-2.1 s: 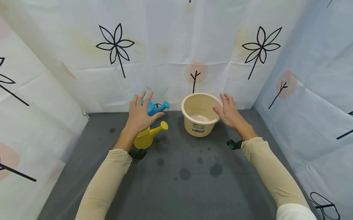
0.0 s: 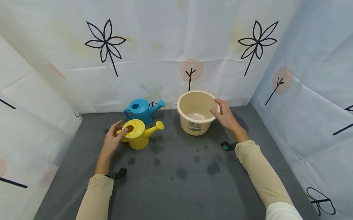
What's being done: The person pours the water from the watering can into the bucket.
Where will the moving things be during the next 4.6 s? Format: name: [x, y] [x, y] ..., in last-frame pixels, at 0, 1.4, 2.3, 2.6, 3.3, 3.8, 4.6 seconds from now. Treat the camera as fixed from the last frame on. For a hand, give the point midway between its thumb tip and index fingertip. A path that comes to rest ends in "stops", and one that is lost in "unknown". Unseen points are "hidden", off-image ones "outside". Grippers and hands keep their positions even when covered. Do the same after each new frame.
yellow watering can: [137, 135] [139, 132] [140, 128] [142, 122] [149, 115] [155, 112] [160, 111]
left hand: [122, 125] [124, 127] [124, 123] [125, 117] [132, 108] [140, 103] [149, 101]

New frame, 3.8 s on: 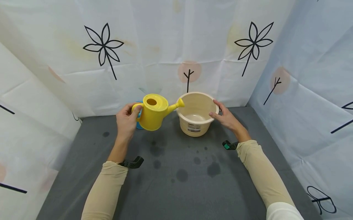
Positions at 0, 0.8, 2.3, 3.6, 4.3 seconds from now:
yellow watering can: [153, 113] [158, 112] [163, 109] [168, 105] [170, 103]
left hand: [139, 105] [147, 103] [154, 93] [162, 88] [166, 86]

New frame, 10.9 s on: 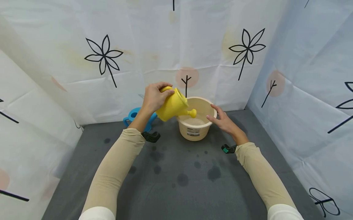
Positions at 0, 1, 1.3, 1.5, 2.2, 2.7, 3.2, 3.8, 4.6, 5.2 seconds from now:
yellow watering can: [172, 105] [172, 105] [174, 105] [174, 105] [175, 104] [176, 104] [176, 105] [178, 105] stops
left hand: [172, 88] [174, 88] [175, 88] [176, 88] [176, 88] [178, 88] [179, 88] [181, 89] [181, 89] [184, 89]

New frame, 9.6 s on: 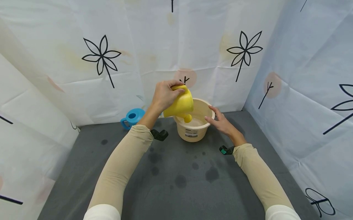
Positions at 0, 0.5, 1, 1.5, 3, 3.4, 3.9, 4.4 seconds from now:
yellow watering can: [179, 103] [178, 101] [178, 98] [177, 97] [177, 98] [173, 99] [168, 103] [166, 111]
left hand: [184, 87] [185, 85] [185, 83] [184, 81] [182, 82] [174, 81] [164, 85] [156, 96]

